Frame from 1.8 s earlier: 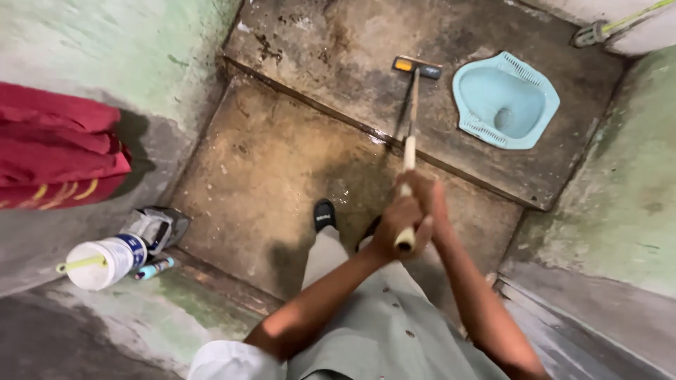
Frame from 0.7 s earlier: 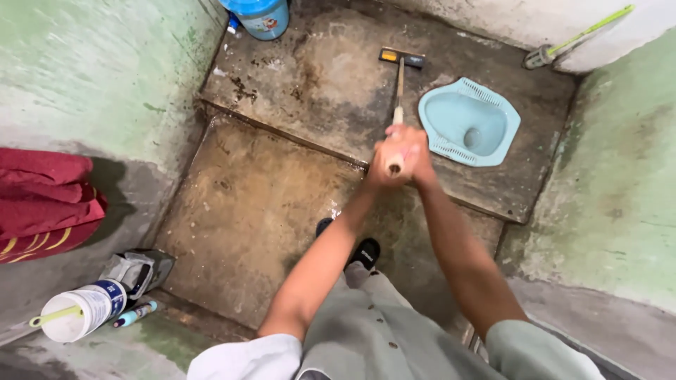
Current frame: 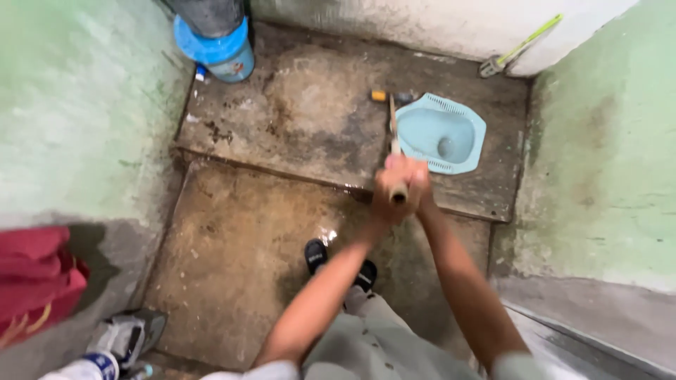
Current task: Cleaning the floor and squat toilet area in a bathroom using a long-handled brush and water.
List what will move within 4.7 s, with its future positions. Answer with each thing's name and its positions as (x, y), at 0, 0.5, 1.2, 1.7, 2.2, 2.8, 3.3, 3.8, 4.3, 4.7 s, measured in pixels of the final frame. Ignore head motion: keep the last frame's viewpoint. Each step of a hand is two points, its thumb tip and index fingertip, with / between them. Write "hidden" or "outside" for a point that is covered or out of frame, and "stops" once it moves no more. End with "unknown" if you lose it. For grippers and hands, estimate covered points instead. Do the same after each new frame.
long-handled floor brush: (395, 144) (393, 128) (338, 204) (332, 185) (375, 118) (429, 145) (433, 165) (357, 153) (298, 144) (262, 136)
left hand: (423, 166)/(415, 164) (418, 172)/(411, 180) (360, 287)/(359, 299) (390, 226)/(386, 232) (477, 145)/(471, 138) (541, 136)/(532, 158) (531, 153)/(530, 163) (437, 143)/(436, 146) (368, 136)/(367, 144) (332, 136)/(325, 133)
right hand: (410, 163)/(398, 157) (386, 175)/(383, 169) (339, 262)/(337, 251) (371, 205)/(368, 199) (441, 151)/(414, 144) (477, 168)/(477, 163) (473, 162)/(454, 165) (395, 156)/(382, 159) (351, 161)/(342, 164) (323, 151)/(313, 157)

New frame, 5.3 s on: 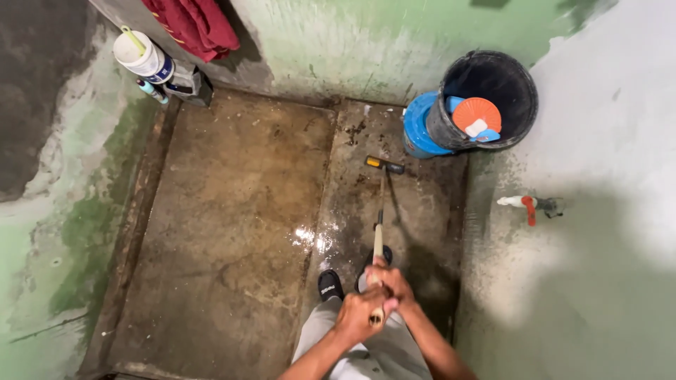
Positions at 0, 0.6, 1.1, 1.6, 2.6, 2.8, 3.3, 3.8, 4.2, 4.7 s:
long-handled floor brush: (378, 228) (370, 195) (372, 200) (372, 164) (361, 201) (368, 208) (372, 186) (357, 162) (340, 221) (331, 174)
left hand: (399, 310)/(388, 304) (381, 234)/(376, 239) (397, 256)/(390, 259) (386, 204)/(378, 207) (372, 282)/(373, 280) (384, 281)/(378, 284) (387, 250)/(384, 249) (361, 171)/(354, 177) (360, 275)/(347, 288) (346, 211)/(338, 222)
right hand: (370, 276)/(370, 273) (360, 229)/(360, 230) (377, 252)/(372, 247) (366, 196)/(364, 191) (365, 265)/(354, 250) (367, 259)/(359, 255) (380, 232)/(369, 221) (349, 185)/(351, 175) (331, 265)/(330, 261) (333, 215)/(327, 211)

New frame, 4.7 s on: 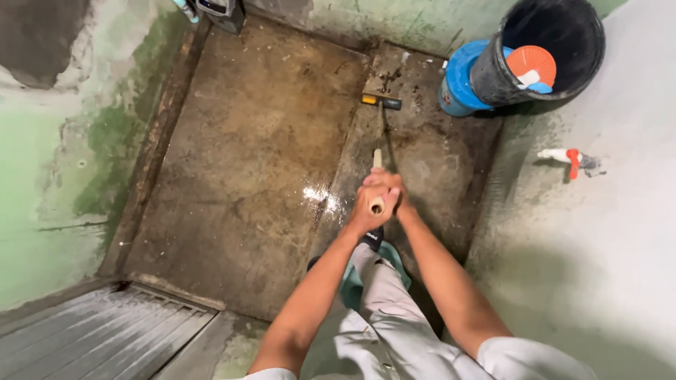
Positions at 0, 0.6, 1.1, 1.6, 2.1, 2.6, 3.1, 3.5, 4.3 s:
long-handled floor brush: (377, 154) (382, 198) (361, 257) (367, 272) (409, 222) (504, 229) (582, 212) (646, 216) (587, 208)
left hand: (396, 194)/(386, 205) (400, 256)/(397, 261) (385, 324)/(375, 340) (388, 338)/(378, 352) (444, 272)/(436, 273) (544, 253)/(521, 259) (668, 269)/(631, 252) outside (610, 113)/(615, 117)
right hand: (371, 196)/(366, 191) (385, 231)/(376, 237) (369, 304)/(359, 299) (367, 306)/(364, 296) (421, 267)/(417, 268) (468, 256)/(469, 244) (542, 239)/(537, 229) (583, 247)/(578, 236) (539, 139)/(547, 152)

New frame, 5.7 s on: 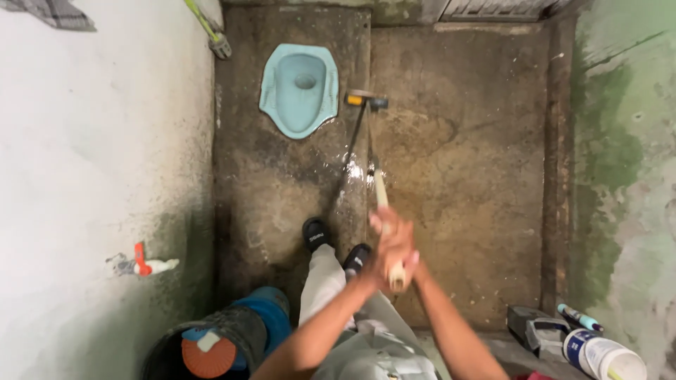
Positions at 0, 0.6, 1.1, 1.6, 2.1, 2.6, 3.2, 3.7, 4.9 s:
long-handled floor brush: (378, 175) (388, 63) (415, 32) (469, 38) (481, 118) (478, 100) (463, 128) (478, 74) (498, 6)
left hand: (412, 256)/(406, 259) (417, 114)/(407, 123) (459, 86)/(447, 96) (527, 124)/(530, 109) (552, 186)/(543, 187) (528, 159)/(525, 151) (516, 182)/(514, 177) (556, 94)/(546, 93) outside
right hand: (394, 226)/(378, 214) (381, 110)/(379, 105) (417, 88)/(412, 81) (480, 96)/(476, 90) (493, 172)/(483, 163) (488, 155)/(479, 147) (484, 143)/(463, 142) (485, 110)/(470, 110) (491, 30)/(488, 22)

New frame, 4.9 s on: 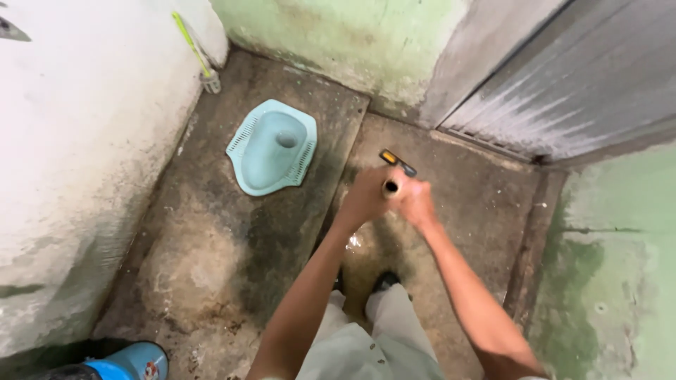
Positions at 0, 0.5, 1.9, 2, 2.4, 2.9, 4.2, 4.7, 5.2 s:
long-handled floor brush: (394, 177) (494, 51) (411, 77) stops
left hand: (419, 187)/(403, 183) (530, 41)/(504, 28) (358, 153)/(355, 153) (332, 171)/(330, 170) (224, 288)/(229, 284) (159, 331)/(166, 325) outside outside outside
right hand: (389, 194)/(391, 185) (483, 67)/(485, 61) (432, 83)/(433, 80) (383, 110)/(385, 101) (259, 212)/(256, 205) (162, 266)/(161, 259) outside outside outside

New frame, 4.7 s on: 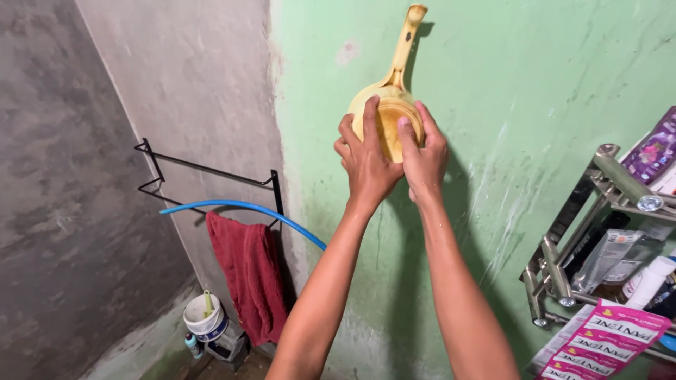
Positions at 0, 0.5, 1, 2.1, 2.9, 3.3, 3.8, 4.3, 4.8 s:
yellow plastic water dipper: (387, 116) (492, 182) outside outside outside outside outside outside outside
left hand: (414, 151)/(375, 97) (479, 242)/(498, 181) outside outside outside outside outside outside outside
right hand: (403, 119)/(418, 102) (508, 214)/(529, 197) outside outside outside outside outside outside outside

